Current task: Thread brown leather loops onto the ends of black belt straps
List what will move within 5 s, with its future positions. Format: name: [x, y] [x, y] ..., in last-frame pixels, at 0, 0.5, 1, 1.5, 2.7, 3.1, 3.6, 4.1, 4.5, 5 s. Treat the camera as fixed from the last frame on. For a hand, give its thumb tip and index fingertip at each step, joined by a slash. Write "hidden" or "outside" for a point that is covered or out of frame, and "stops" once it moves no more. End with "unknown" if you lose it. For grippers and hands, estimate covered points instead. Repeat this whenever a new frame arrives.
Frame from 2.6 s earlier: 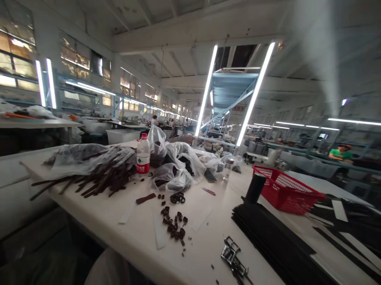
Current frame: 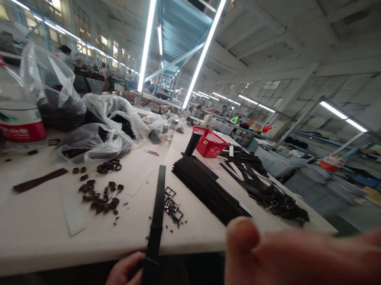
black belt strap: hidden [155, 236] [151, 218] [155, 218] [157, 193] [156, 193] [151, 197] stops
dark leather loop: hidden hidden hidden hidden [107, 168] [105, 166] [151, 209] [147, 211] [149, 213] [152, 214]

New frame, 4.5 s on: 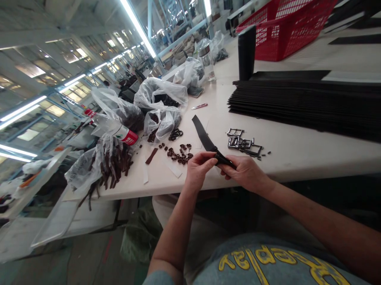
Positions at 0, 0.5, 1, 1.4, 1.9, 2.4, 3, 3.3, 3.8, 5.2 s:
black belt strap: [211, 146] [213, 147] [211, 148] [211, 148] [217, 147] [213, 149] [195, 149] [205, 155] [212, 156] [208, 151]
dark leather loop: [217, 158] [220, 158] [220, 161] [222, 161] [223, 160] [222, 156] [221, 159] [221, 161] [226, 163] [221, 157]
left hand: [218, 159]/[214, 155] [218, 160]/[219, 156] [220, 165]/[217, 158] [222, 167]/[221, 160] [224, 164]/[228, 163] [204, 145]/[216, 144] [218, 155]/[227, 152] [218, 161]/[223, 153] [223, 164]/[228, 153] [214, 157]/[220, 144]
right hand: [217, 165]/[222, 171] [219, 163]/[222, 167] [220, 165]/[220, 166] [221, 169]/[223, 168] [223, 162]/[223, 165] [224, 164]/[225, 167] [221, 164]/[219, 166] [222, 163]/[218, 165] [229, 163]/[227, 171] [222, 161]/[222, 161]

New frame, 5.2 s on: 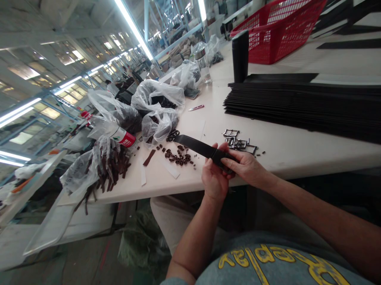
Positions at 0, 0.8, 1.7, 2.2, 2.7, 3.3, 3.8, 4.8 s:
black belt strap: [205, 150] [318, 38] hidden hidden hidden hidden hidden hidden
black belt strap: hidden hidden hidden hidden hidden hidden [299, 78] [329, 75]
white backing strip: hidden hidden hidden hidden hidden [325, 80] [321, 78] [330, 70]
left hand: [211, 157]/[217, 144] [214, 160]/[210, 153] [216, 164]/[217, 158] [220, 166]/[223, 161] [220, 166]/[225, 161] stops
right hand: [219, 160]/[219, 161] [352, 43]/[345, 56] [338, 79]/[347, 76] [321, 84]/[320, 86] [328, 76]/[328, 79] [317, 86]/[319, 91] [308, 84]/[307, 85] [301, 77]/[302, 70]

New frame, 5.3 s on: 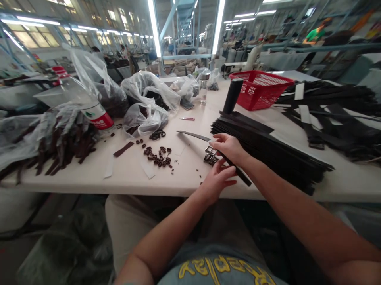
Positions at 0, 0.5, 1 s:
black belt strap: [217, 148] [206, 163] [203, 161]
white backing strip: [215, 146] [212, 163] [221, 170]
left hand: [234, 166]/[230, 159] [220, 173]/[220, 172] [212, 171]/[214, 171]
right hand: [208, 143]/[212, 138] [202, 155]/[204, 150] [204, 155]/[206, 151]

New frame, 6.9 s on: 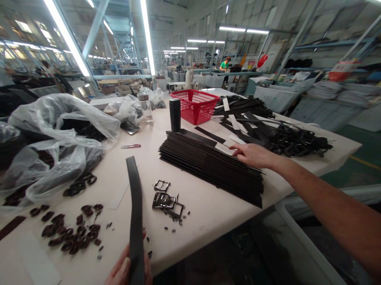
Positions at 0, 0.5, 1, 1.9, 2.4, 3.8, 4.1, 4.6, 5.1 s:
black belt strap: hidden [137, 225] [136, 226] [157, 278] outside outside outside [201, 228] [198, 207]
white backing strip: [229, 150] [228, 151] [228, 151] [226, 160] stops
right hand: [240, 156]/[228, 150] [240, 156]/[228, 153] [236, 158]/[230, 160] [137, 247]/[133, 248] outside outside outside [203, 231]/[201, 230] [200, 210]/[199, 210]

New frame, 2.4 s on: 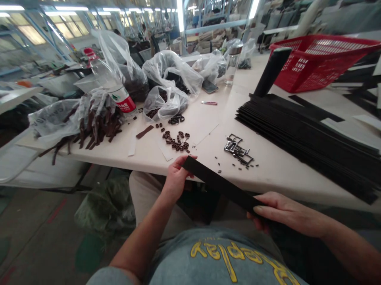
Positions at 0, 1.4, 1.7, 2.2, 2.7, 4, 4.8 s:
black belt strap: [223, 187] [225, 192] [231, 194] [275, 178] [275, 164] [270, 165] [271, 165]
left hand: [193, 160]/[194, 158] [221, 193]/[220, 184] [226, 194]/[229, 194] [237, 174]/[238, 177] [231, 152]/[233, 144] [192, 127]/[196, 121] [192, 124]/[193, 119]
right hand: [253, 209]/[253, 221] [226, 193]/[224, 194] [227, 194]/[225, 197] [278, 180]/[273, 180] [278, 166]/[274, 169] [266, 168]/[268, 169] [270, 168]/[269, 168]

